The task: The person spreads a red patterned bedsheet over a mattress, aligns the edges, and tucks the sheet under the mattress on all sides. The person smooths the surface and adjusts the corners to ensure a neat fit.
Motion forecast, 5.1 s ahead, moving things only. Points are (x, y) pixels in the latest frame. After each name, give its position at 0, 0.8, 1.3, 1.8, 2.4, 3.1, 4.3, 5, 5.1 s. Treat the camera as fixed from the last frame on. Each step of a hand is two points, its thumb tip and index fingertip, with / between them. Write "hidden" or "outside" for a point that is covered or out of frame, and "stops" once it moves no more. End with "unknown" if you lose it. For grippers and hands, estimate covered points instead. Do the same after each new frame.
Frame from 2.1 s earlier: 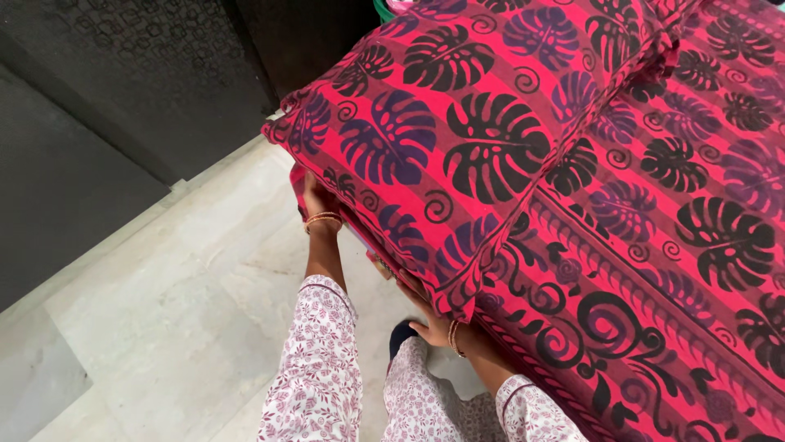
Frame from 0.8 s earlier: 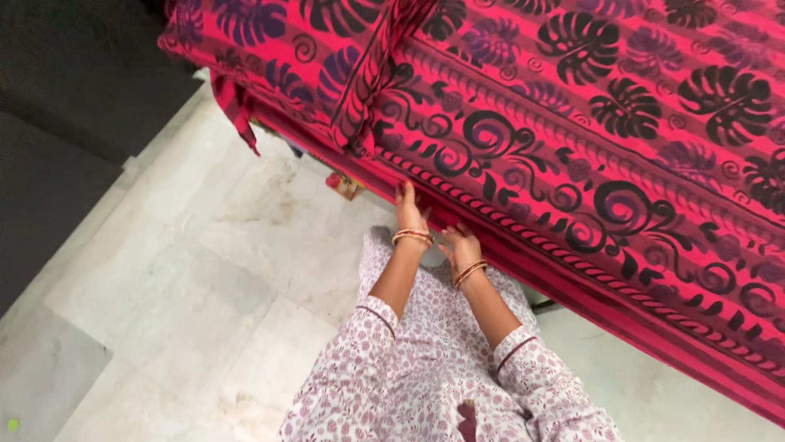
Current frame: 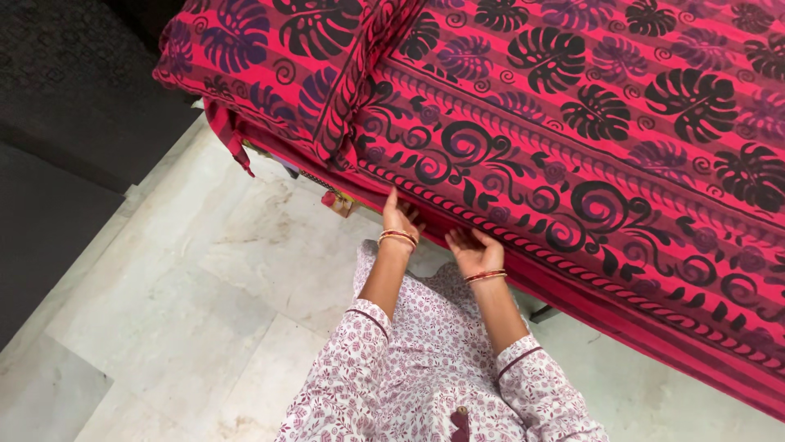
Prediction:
red patterned bedsheet: (589, 160) (582, 149) (577, 146) (585, 142) (587, 131) (553, 83) (538, 73) (535, 65) (534, 66)
left hand: (392, 190)/(402, 197) (383, 194)/(402, 196) (379, 196)/(399, 189) (382, 195)/(389, 193) (319, 171)/(324, 162) (329, 161)/(300, 140) (314, 146)/(283, 123) (287, 133)/(266, 112) (284, 125)/(261, 104)
right hand: (474, 234)/(469, 228) (478, 239)/(475, 230) (485, 241)/(484, 229) (492, 242)/(490, 233) (487, 239)/(491, 224) (350, 223)/(342, 181) (344, 186)/(331, 162) (341, 190)/(325, 151) (342, 190)/(325, 150)

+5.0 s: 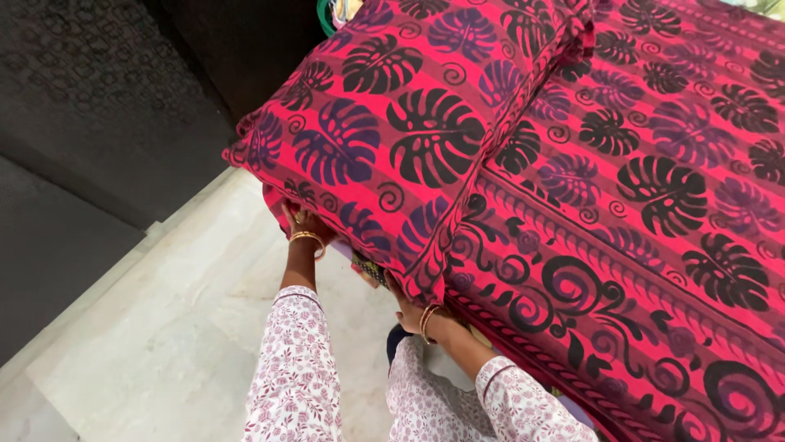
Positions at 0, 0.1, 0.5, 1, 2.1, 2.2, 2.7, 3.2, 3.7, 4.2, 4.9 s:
red patterned bedsheet: (632, 221) (632, 223) (637, 234) (672, 301) (720, 325) (715, 323) (712, 327) (702, 315) (705, 322) (711, 329) (718, 326)
left hand: (345, 236)/(325, 209) (343, 230)/(323, 203) (353, 262)/(340, 242) (476, 388)/(478, 367) outside/(553, 417) outside/(556, 412) outside/(567, 421) (555, 438)/(568, 406) outside/(594, 427) outside outside
right hand: (397, 314)/(387, 270) (397, 313)/(387, 269) (396, 332)/(393, 290) (484, 423)/(484, 384) outside/(584, 434) outside/(584, 435) outside/(582, 434) outside/(606, 439) outside outside outside

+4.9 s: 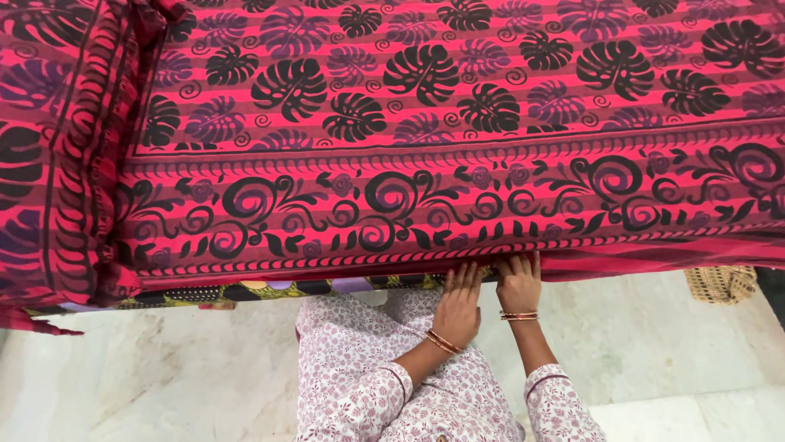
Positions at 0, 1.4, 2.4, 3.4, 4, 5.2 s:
red patterned bedsheet: (442, 141) (444, 128) (439, 129) (440, 133) (412, 135) (405, 146)
left hand: (479, 309)/(477, 268) (522, 286)/(506, 244) (528, 288)/(525, 251) (473, 295)/(466, 259) (331, 295)/(313, 271) (245, 303)/(236, 287)
right hand: (502, 270)/(497, 256) (526, 255)/(537, 241) (548, 245)/(555, 236) (509, 271)/(509, 250) (380, 296)/(368, 270) (323, 321)/(311, 284)

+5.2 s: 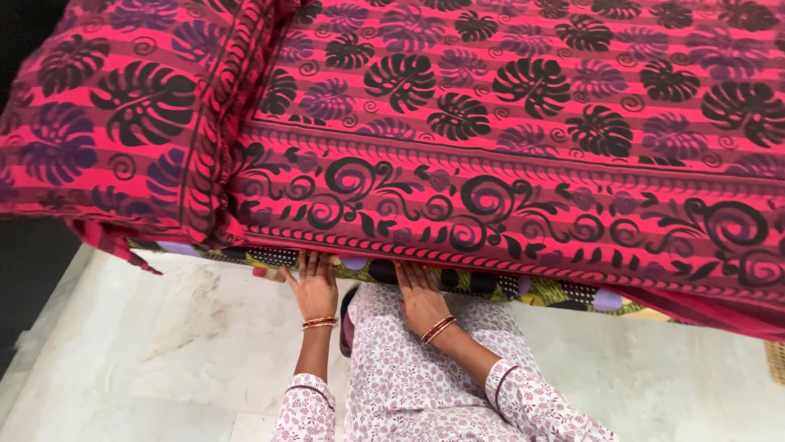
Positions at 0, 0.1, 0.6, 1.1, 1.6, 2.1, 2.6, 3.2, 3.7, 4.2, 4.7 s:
red patterned bedsheet: (521, 147) (521, 147) (509, 145) (490, 138) (497, 142) (502, 142) (528, 141) (540, 135) (540, 140) (533, 135) (518, 120)
left hand: (329, 266)/(324, 249) (330, 264)/(322, 249) (313, 262)/(311, 252) (266, 258)/(251, 245) (261, 259)/(253, 267) (315, 275)/(299, 253) (439, 289)/(435, 261) (464, 286)/(448, 251) (507, 294)/(501, 265) (530, 305)/(528, 261) (527, 272)/(538, 244)
right hand: (401, 300)/(399, 261) (399, 301)/(396, 262) (381, 301)/(386, 260) (350, 295)/(345, 258) (359, 294)/(344, 257) (398, 297)/(382, 266) (460, 297)/(463, 266) (481, 289)/(480, 259) (546, 288)/(560, 271) (534, 280)/(556, 261) (531, 276)/(542, 263)

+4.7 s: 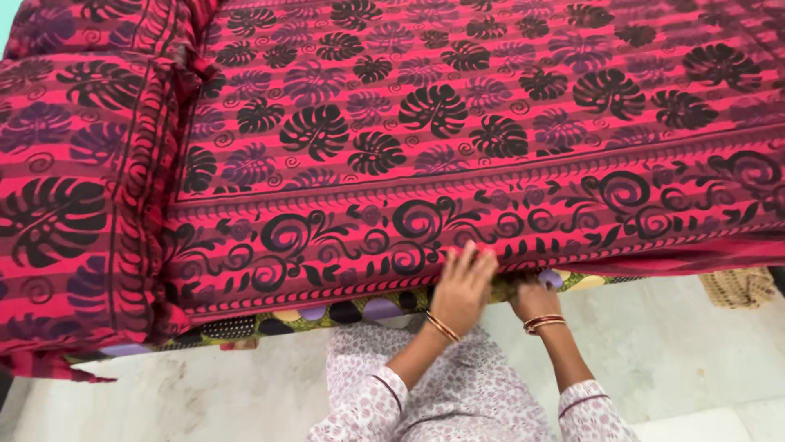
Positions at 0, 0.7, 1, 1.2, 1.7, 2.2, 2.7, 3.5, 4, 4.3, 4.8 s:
red patterned bedsheet: (454, 147) (453, 142) (454, 143) (458, 143) (481, 135) (504, 113) (553, 85) (577, 97) (576, 120) (586, 118) (577, 136)
left hand: (491, 291)/(494, 263) (448, 228)/(427, 187) (446, 228)/(426, 193) (445, 227)/(426, 191) (450, 217)/(437, 181) (564, 217)/(571, 175) (591, 228)/(599, 183) (597, 217)/(603, 177) (614, 211)/(599, 176) (623, 235)/(615, 194) (625, 300)/(621, 265)
right hand: (505, 289)/(514, 273) (478, 236)/(482, 204) (481, 234)/(484, 202) (480, 233)/(483, 200) (473, 225)/(481, 191) (569, 208)/(573, 185) (610, 199)/(612, 182) (626, 183)/(626, 161) (623, 204)/(618, 182) (632, 232)/(635, 202) (640, 285)/(641, 256)

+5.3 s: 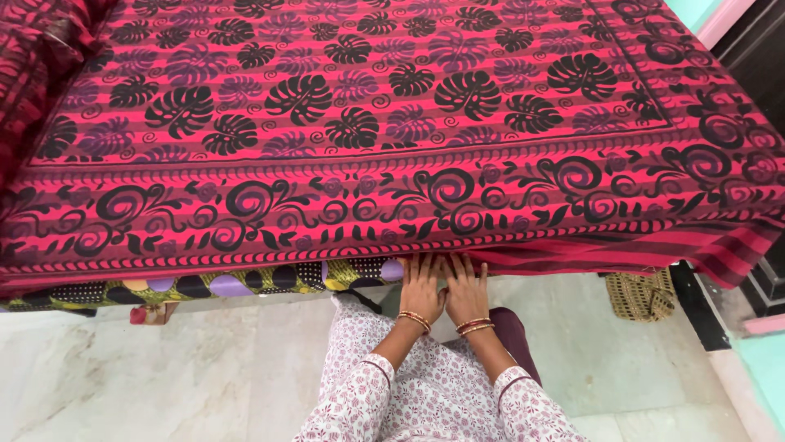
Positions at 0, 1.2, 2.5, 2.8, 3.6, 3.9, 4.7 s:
red patterned bedsheet: (386, 135) (393, 134) (393, 127) stops
left hand: (446, 290)/(437, 256) (434, 274)/(436, 261) (472, 287)/(467, 253) (484, 290)/(480, 250) (480, 282)/(480, 249) (481, 287)/(482, 245) (487, 286)/(486, 253)
right hand: (447, 290)/(446, 259) (470, 277)/(466, 269) (495, 272)/(495, 249) (507, 273)/(502, 244) (503, 273)/(499, 243) (506, 272)/(498, 243) (508, 271)/(506, 243)

